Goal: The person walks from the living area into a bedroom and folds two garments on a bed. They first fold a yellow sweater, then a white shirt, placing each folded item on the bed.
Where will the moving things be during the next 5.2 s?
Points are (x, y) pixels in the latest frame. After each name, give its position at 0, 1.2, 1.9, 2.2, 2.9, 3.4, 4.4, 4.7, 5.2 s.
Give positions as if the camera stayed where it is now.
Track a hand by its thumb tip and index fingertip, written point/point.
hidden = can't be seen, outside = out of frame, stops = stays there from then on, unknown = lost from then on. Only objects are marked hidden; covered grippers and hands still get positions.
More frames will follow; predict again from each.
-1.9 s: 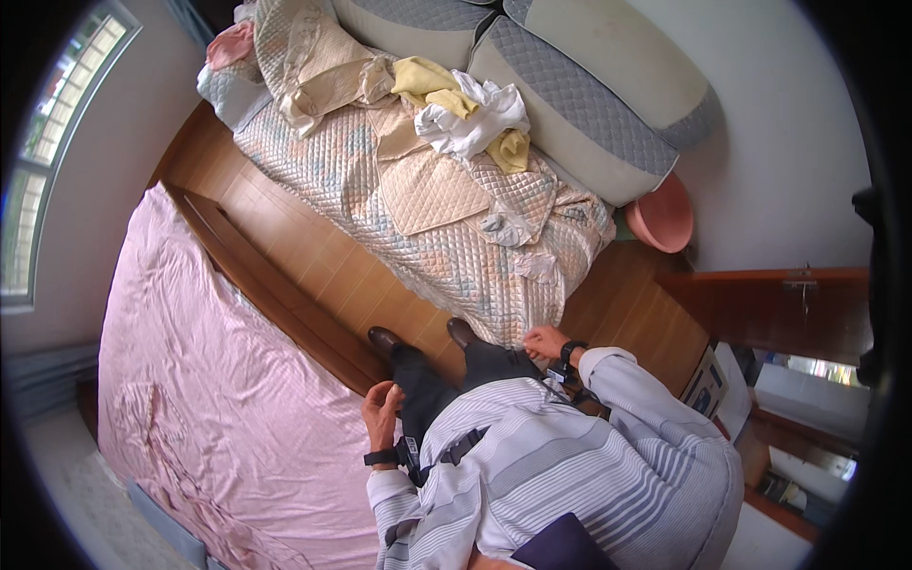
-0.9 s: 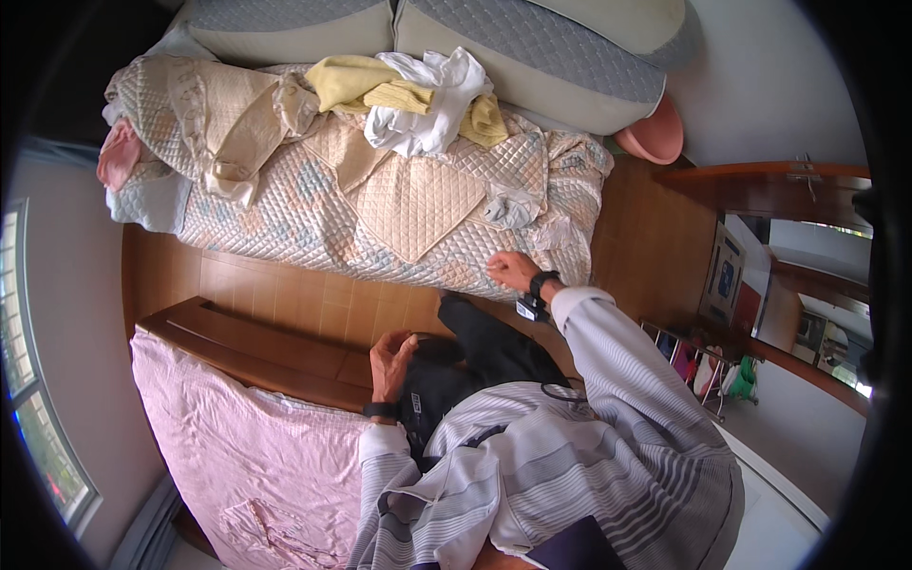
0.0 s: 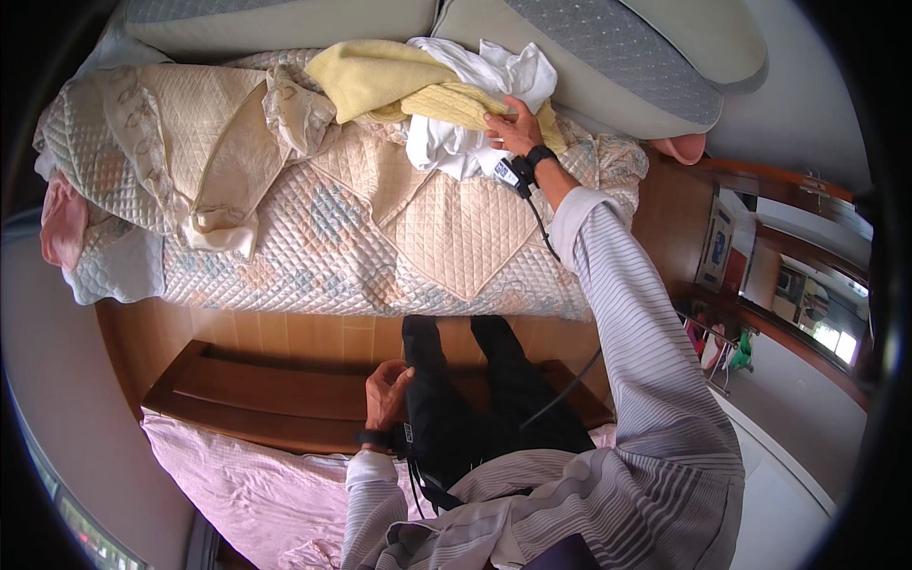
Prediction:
yellow cable-knit sweater: (402, 83) (408, 190) (428, 174) (440, 172) (446, 171) (554, 150) (534, 369) (422, 499) outside
white shirt: (506, 71) (477, 162) (515, 231) (586, 239) stops
left hand: (412, 370)/(405, 366) (469, 344)/(467, 336) (450, 331)/(443, 323) (448, 338)/(446, 325) (439, 343)/(439, 333) (453, 341)/(452, 323) outside/(391, 567) outside outside
right hand: (483, 120)/(499, 107) (504, 243)/(533, 202) (564, 274)/(564, 260) (623, 266)/(631, 249) (522, 157)/(518, 146) (659, 111)/(662, 100) (830, 153)/(811, 136) unknown

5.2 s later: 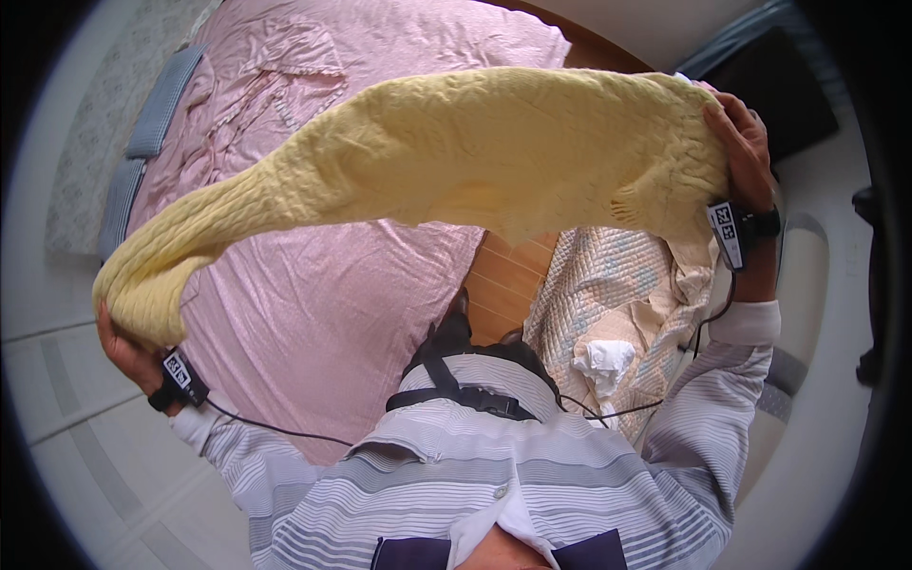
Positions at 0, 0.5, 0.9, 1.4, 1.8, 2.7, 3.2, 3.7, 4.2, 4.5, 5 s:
yellow cable-knit sweater: (470, 150) (363, 236) (366, 233) (366, 243) (370, 239) (366, 235) (379, 256) (382, 265) (358, 244) (372, 249) (358, 251)
left hand: (102, 304)/(112, 280) (238, 397)/(236, 394) (284, 392)/(282, 397) (292, 314)/(278, 311) (325, 318)/(308, 320) (290, 259)/(285, 260) (285, 362)/(293, 383) (293, 410)/(304, 408) (276, 391)/(282, 384) (292, 362)/(287, 367) (269, 372)/(271, 362)
right hand: (708, 108)/(695, 100) (495, 176)/(497, 173) (492, 227)/(493, 230) (432, 152)/(438, 151) (387, 143)/(393, 133) (436, 168)/(433, 163) (505, 192)/(512, 202) (532, 197)/(527, 204) (466, 159)/(470, 141) (443, 281)/(431, 267) (387, 290)/(369, 275)

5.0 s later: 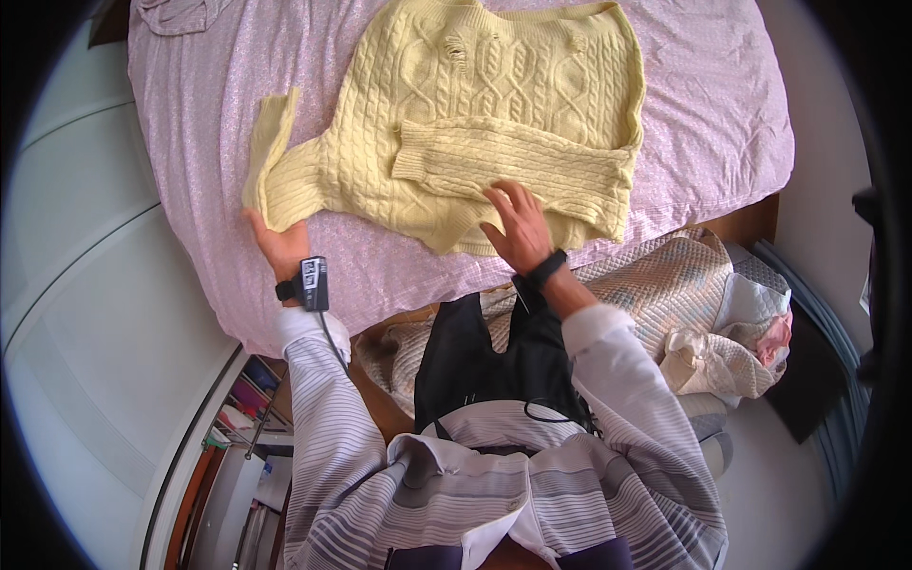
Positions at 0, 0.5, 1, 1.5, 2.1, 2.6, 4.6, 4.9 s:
yellow cable-knit sweater: (482, 125) (485, 130) (496, 130) (507, 137) (510, 138) (505, 135) (522, 152) (516, 117)
left hand: (255, 203)/(265, 183) (266, 199)/(252, 200) (339, 215)/(337, 192) (489, 253)/(504, 218) (408, 213)/(373, 198) (399, 201)/(383, 192) (352, 157)/(368, 149) (350, 118)/(350, 115)
right hand: (489, 227)/(489, 194) (470, 221)/(463, 206) (502, 244)/(506, 227) (590, 190)/(578, 183) (614, 204)/(629, 197) (607, 195)/(616, 192) (653, 194)/(649, 175) (663, 145)/(654, 143)

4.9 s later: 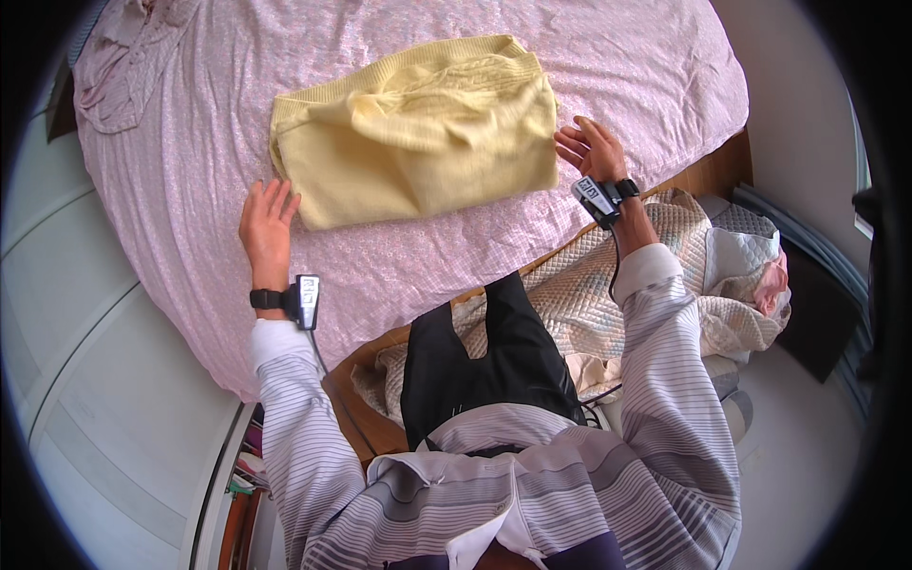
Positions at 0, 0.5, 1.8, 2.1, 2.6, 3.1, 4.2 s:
yellow cable-knit sweater: (416, 140) (416, 139) (419, 161) (414, 163) (405, 176) (327, 232) (353, 223)
left hand: (257, 191)/(264, 183) (315, 183)/(286, 176) (294, 205)/(281, 204) (319, 205)/(297, 202) (301, 225)/(287, 214) (232, 293)/(222, 284) (454, 313)/(453, 293)
right hand: (580, 122)/(573, 121) (535, 121)/(557, 104) (553, 127)/(562, 116) (532, 128)/(558, 110) (542, 151)/(552, 132) (459, 195)/(471, 160) (517, 394)/(515, 390)

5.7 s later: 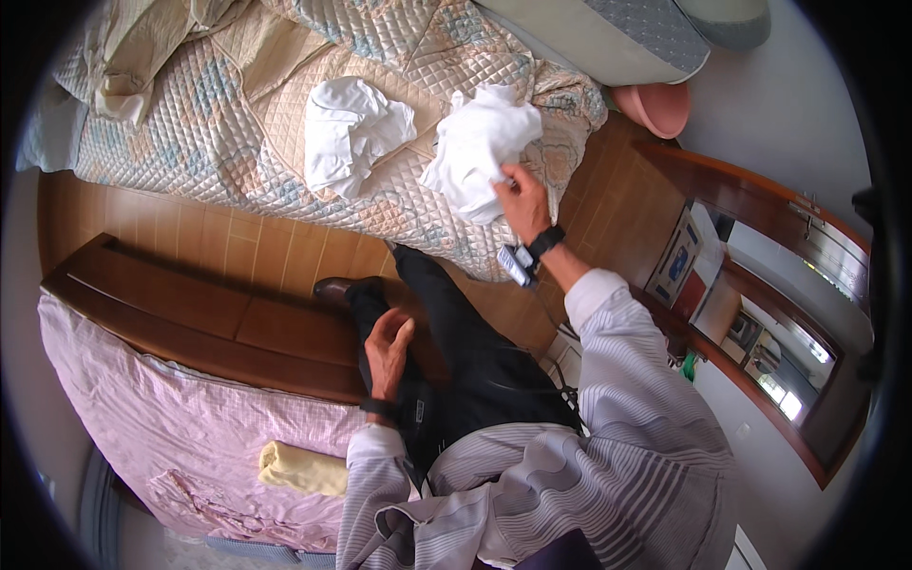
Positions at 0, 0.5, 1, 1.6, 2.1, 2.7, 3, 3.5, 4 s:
white shirt: (482, 150) (403, 229) (396, 288) (295, 363) (229, 498) outside outside (183, 562) outside
left hand: (409, 324)/(399, 311) (409, 309)/(412, 304) (412, 398)/(410, 384) (237, 465)/(227, 445) (231, 549)/(216, 542) outside outside outside outside
right hand: (495, 184)/(499, 172) (436, 344)/(429, 326) (448, 230)/(427, 207) (435, 240)/(433, 225) (296, 358)/(278, 321) (192, 552)/(181, 544) unknown

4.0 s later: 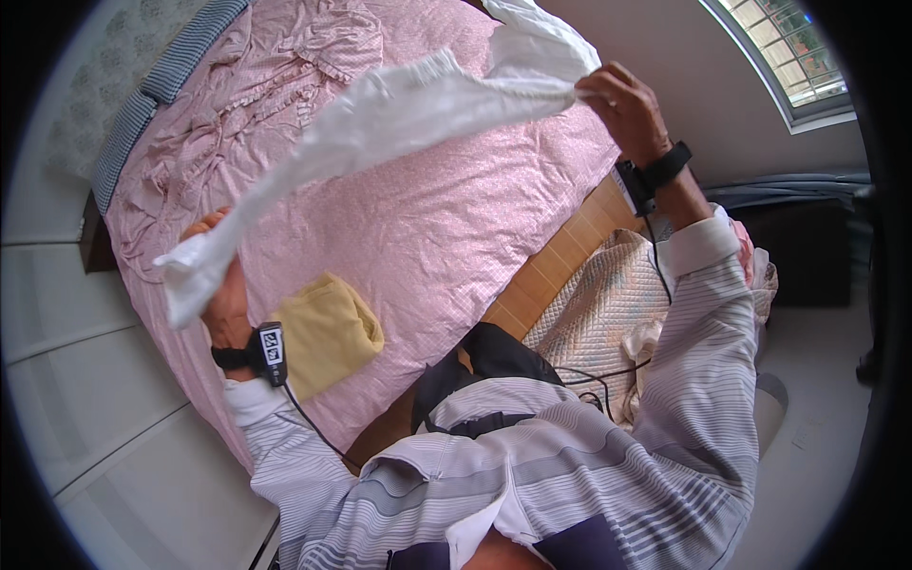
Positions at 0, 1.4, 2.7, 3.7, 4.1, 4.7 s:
white shirt: (406, 111) (454, 221) (452, 216) (444, 208) (441, 225) (438, 218)
left hand: (215, 242)/(196, 221) (382, 302)/(386, 315) (349, 349)/(358, 334) (456, 274)/(444, 257) (389, 304)/(390, 300) (408, 294)/(412, 288)
right hand: (583, 95)/(581, 87) (481, 314)/(478, 313) (560, 153)/(561, 153) (516, 281)/(514, 271) (470, 265)/(463, 253) (445, 241)/(443, 239)

